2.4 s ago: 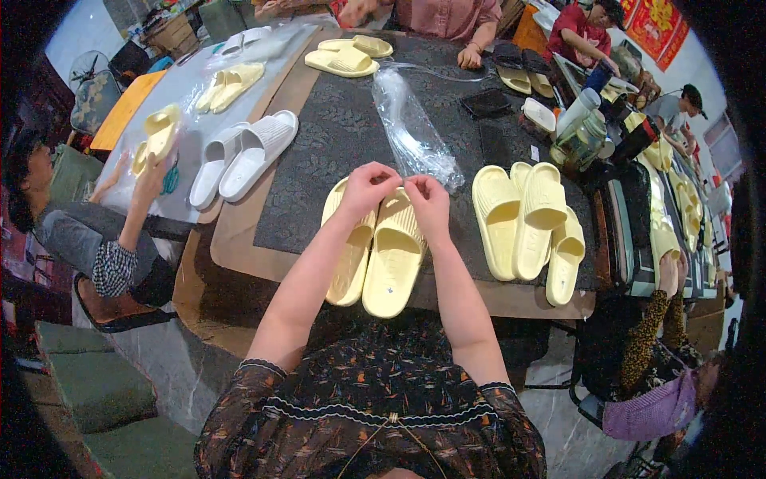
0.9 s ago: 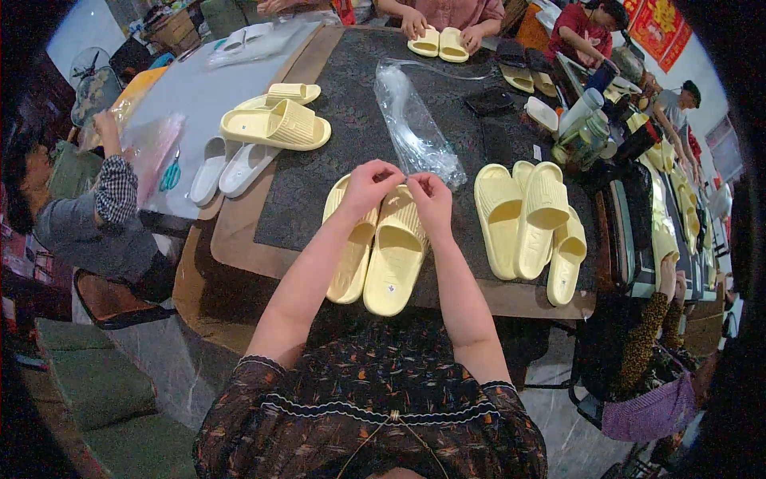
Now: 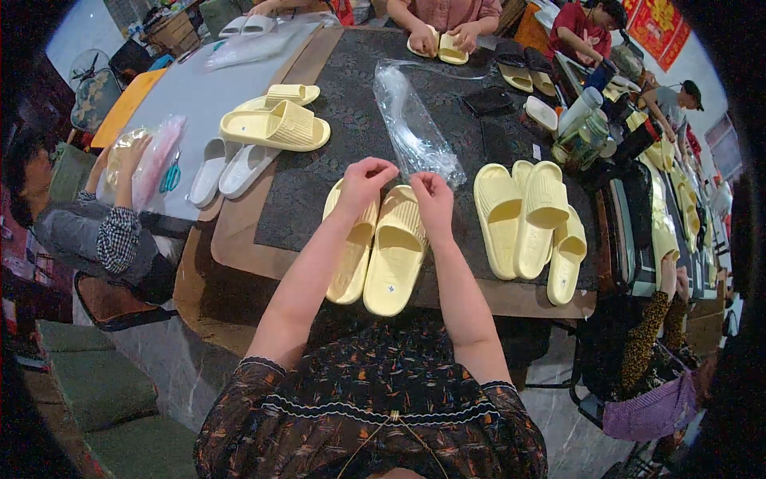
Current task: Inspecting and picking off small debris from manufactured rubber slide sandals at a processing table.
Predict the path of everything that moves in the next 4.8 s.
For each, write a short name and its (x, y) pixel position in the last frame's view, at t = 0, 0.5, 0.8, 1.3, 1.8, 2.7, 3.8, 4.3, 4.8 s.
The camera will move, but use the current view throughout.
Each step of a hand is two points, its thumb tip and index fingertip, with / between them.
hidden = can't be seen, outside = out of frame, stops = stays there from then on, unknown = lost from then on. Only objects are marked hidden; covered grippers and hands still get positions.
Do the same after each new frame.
pale yellow slide sandal, left foot: (352, 251) (352, 251) (352, 251) (352, 251) (352, 251) (352, 251) (352, 251) (352, 251) (376, 294)
pale yellow slide sandal, right foot: (396, 249) (396, 249) (396, 249) (396, 249) (396, 249) (396, 249) (396, 249) (399, 245) (417, 260)
left hand: (394, 171)/(394, 168) (400, 181)/(398, 179) (397, 176)/(398, 176) (396, 174)/(395, 174) (392, 170)/(391, 169) (400, 180)/(398, 178) (372, 157)/(376, 156) (356, 157)/(357, 156) (348, 198)/(356, 195)
right hand: (413, 180)/(414, 178) (408, 182)/(409, 181) (409, 181)/(410, 180) (409, 182)/(410, 180) (409, 181)/(410, 180) (409, 181)/(410, 180) (412, 185)/(417, 186) (364, 249)/(394, 246) (385, 278)/(399, 274)

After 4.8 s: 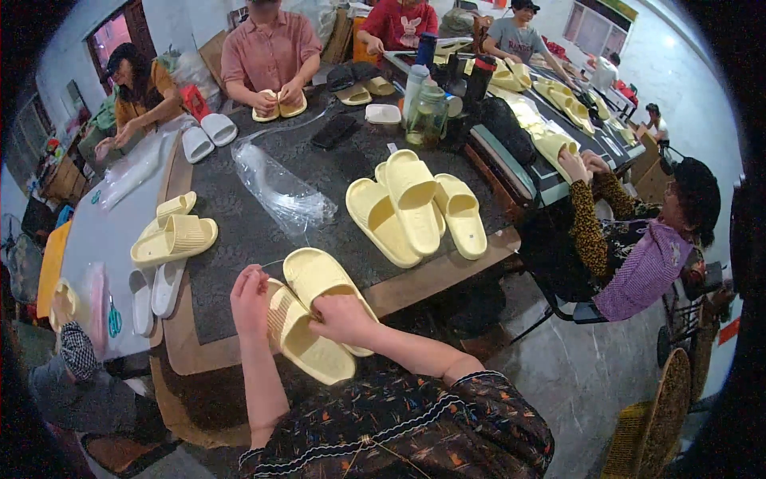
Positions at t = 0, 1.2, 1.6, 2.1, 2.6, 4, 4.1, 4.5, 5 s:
pale yellow slide sandal, left foot: (305, 335) (438, 190) stops
pale yellow slide sandal, right foot: (328, 293) (467, 193) stops
pale yellow slide sandal, right foot: (175, 241) (175, 241) (171, 244) (229, 271) (316, 322) (327, 313) stops
left hand: (249, 272)/(254, 267) (273, 277)/(272, 274) (196, 245)/(178, 234) (265, 272)/(246, 261) (331, 336)/(334, 313) (290, 274)/(290, 271) (291, 266)/(290, 263) (269, 246)/(270, 245) (292, 258)/(290, 255)
right hand: (311, 321)/(322, 312) (387, 191)/(393, 177) (308, 272)/(307, 269) (311, 267)/(311, 262) (314, 260)/(316, 250) (317, 258)/(314, 249) (317, 256)/(314, 249) (292, 267)/(298, 257) (301, 239)/(302, 239)

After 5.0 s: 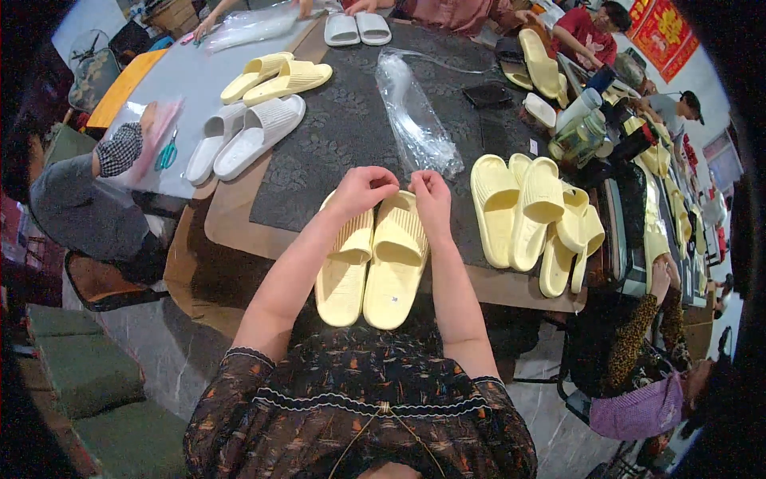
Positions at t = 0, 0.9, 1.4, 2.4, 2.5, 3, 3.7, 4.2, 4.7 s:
right hand: (413, 176)/(413, 176) (363, 254)/(365, 246) (386, 223)/(391, 220) (406, 188)/(407, 189) stops

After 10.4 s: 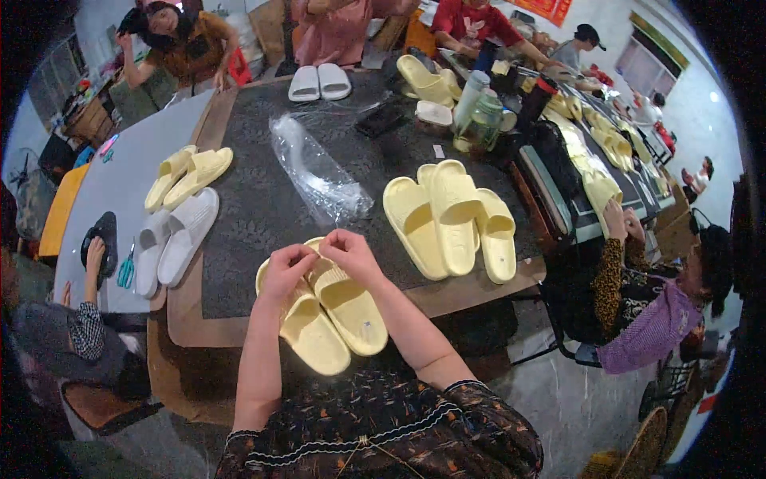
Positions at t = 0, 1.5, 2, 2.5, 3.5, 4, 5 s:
right hand: (321, 248)/(325, 250) (321, 247)/(323, 250) (321, 249)/(324, 250) (322, 247)/(324, 248) (327, 245)/(329, 245) (328, 245)/(330, 246) (357, 274)/(362, 283)

